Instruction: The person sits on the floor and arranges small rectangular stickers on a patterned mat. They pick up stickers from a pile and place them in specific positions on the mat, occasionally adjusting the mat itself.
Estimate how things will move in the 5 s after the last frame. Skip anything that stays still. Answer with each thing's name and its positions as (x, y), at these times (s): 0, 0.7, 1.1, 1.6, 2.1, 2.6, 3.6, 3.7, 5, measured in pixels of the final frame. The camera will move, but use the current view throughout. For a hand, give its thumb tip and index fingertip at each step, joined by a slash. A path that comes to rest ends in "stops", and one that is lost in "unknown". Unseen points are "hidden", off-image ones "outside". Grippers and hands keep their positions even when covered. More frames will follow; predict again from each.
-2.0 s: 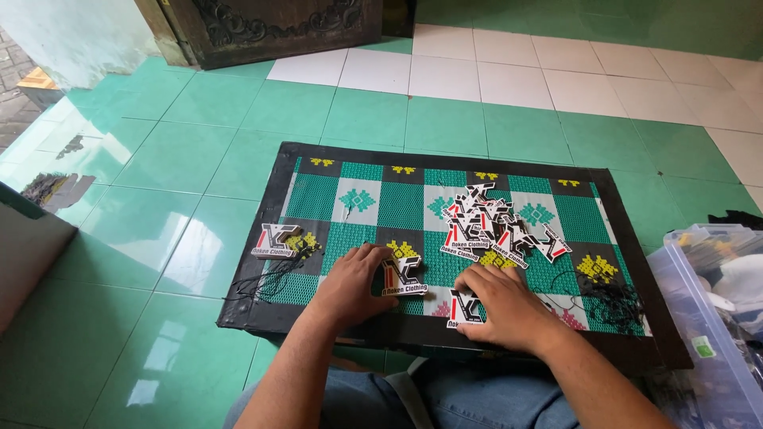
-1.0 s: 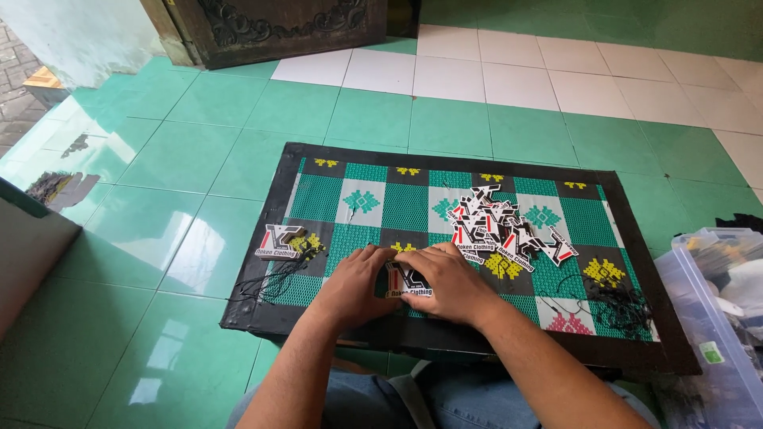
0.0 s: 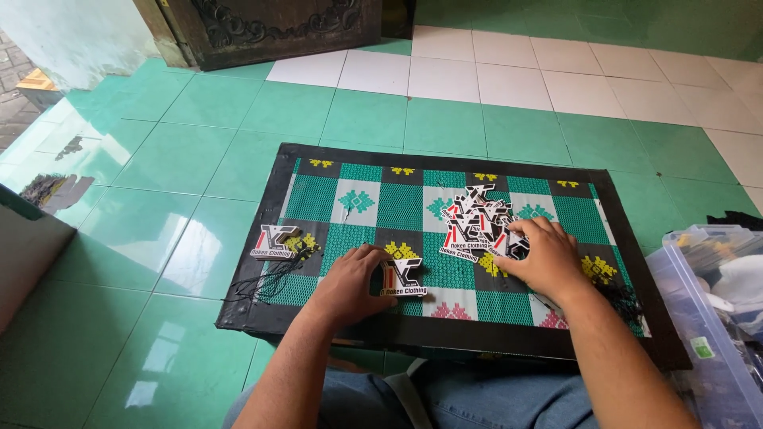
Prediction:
Noken Clothing logo sticker: (510, 247) (406, 276) (405, 278) (403, 278) (403, 278) (403, 278) hidden hidden hidden
Noken Clothing logo sticker: (551, 245) (551, 245) (551, 245) (551, 245) (551, 245) (551, 247) (409, 272) (409, 273) (404, 277)
left hand: (389, 301)/(389, 259) (395, 302)/(389, 254) (394, 302)/(389, 252) (390, 300)/(390, 259) (389, 302)/(389, 261) (392, 301)/(392, 259) (401, 310)/(390, 255) (404, 309)/(392, 256) (396, 300)/(392, 260)
right hand: (496, 263)/(510, 228) (399, 298)/(396, 258) (398, 300)/(394, 261) (407, 285)/(405, 247) (540, 251)/(556, 222) (556, 236)/(560, 238) (428, 275)/(431, 302) (427, 277)/(431, 304) (474, 255)/(473, 243)

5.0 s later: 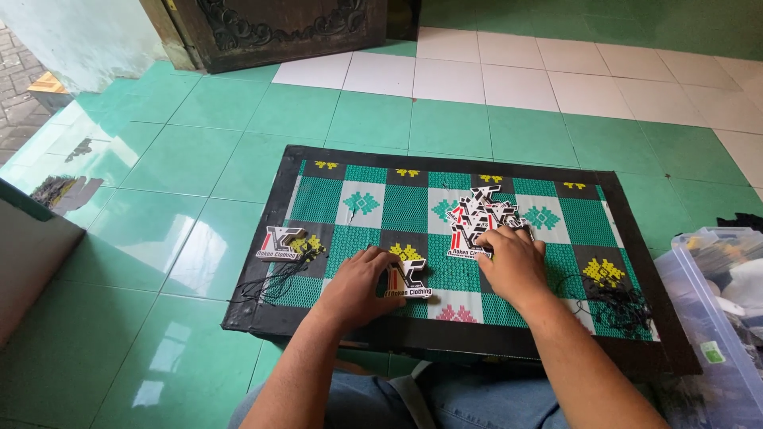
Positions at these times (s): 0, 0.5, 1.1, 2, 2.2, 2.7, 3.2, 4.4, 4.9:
Noken Clothing logo sticker: (473, 235) (475, 237) (476, 239) (475, 240) (433, 256) (412, 275) stops
left hand: (400, 302)/(397, 262) (401, 302)/(396, 261) (399, 302)/(396, 261) (401, 307)/(395, 248) (400, 308)/(396, 247) (398, 309)/(397, 243) (401, 308)/(398, 248) stops
right hand: (480, 258)/(478, 245) (478, 261)/(476, 243) (468, 266)/(476, 237) (460, 250)/(461, 224) (440, 274)/(436, 244) (414, 295)/(408, 257) (414, 297)/(405, 259) (455, 266)/(461, 236) (456, 264)/(452, 235)

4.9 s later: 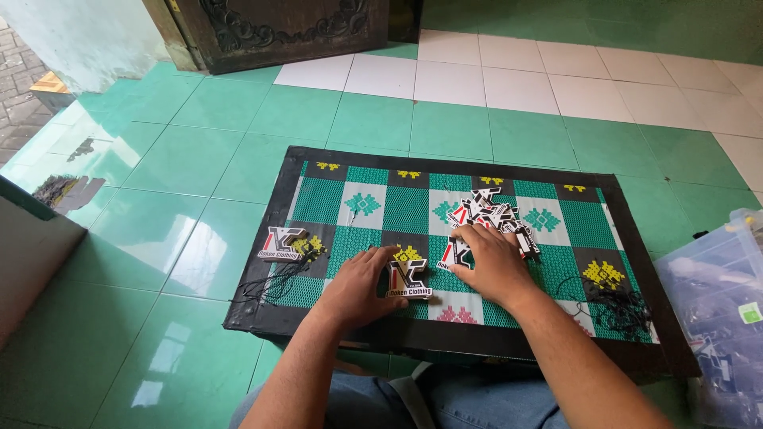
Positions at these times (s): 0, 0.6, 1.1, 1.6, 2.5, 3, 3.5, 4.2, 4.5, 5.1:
Noken Clothing logo sticker: (457, 255) (424, 270) (409, 280) (409, 281) (409, 281) (409, 281) hidden hidden hidden hidden
Noken Clothing logo sticker: (482, 238) (482, 238) (482, 238) (482, 238) (477, 244) (445, 262) (408, 281) stops
Noken Clothing logo sticker: (519, 246) (519, 246) (519, 246) (519, 246) (519, 246) (519, 246) (519, 246) (519, 246) (549, 239) (560, 239)
right hand: (456, 266)/(452, 237) (431, 254)/(419, 247) (409, 261)/(404, 260) (419, 257)/(417, 250) (477, 237)/(476, 226) (453, 240)/(443, 236) (401, 257)/(396, 256) (441, 242)/(436, 238) (534, 239)/(541, 221) (558, 233)/(555, 227)

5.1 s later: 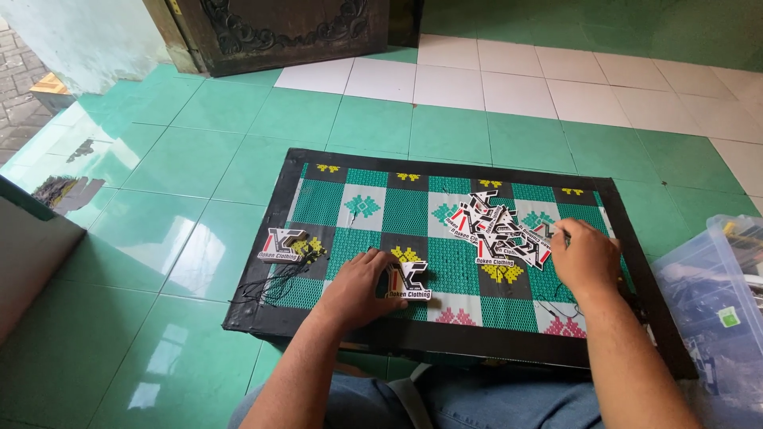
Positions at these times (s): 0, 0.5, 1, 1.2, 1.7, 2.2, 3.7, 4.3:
Noken Clothing logo sticker: (558, 240) (429, 265) (412, 274) (410, 278) (409, 279) (411, 281) (411, 281) hidden
Noken Clothing logo sticker: (534, 249) (534, 249) (534, 249) (534, 249) (534, 249) (534, 249) (488, 245) (416, 280)
right hand: (555, 233)/(552, 228) (440, 254)/(433, 246) (418, 259)/(411, 254) (415, 261)/(409, 258) (410, 263)/(407, 261) (433, 254)/(427, 251) (504, 249)/(497, 247) (435, 276)/(442, 297)

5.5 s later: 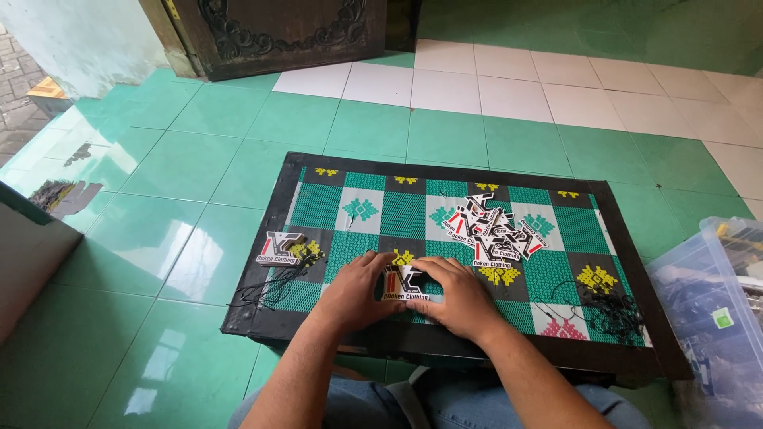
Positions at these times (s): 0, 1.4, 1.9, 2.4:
Noken Clothing logo sticker: (491, 251) (482, 252) (423, 272) (404, 282)
right hand: (410, 303)/(410, 263) (490, 256)/(487, 250) (432, 263)/(426, 249) (405, 270)/(403, 261)

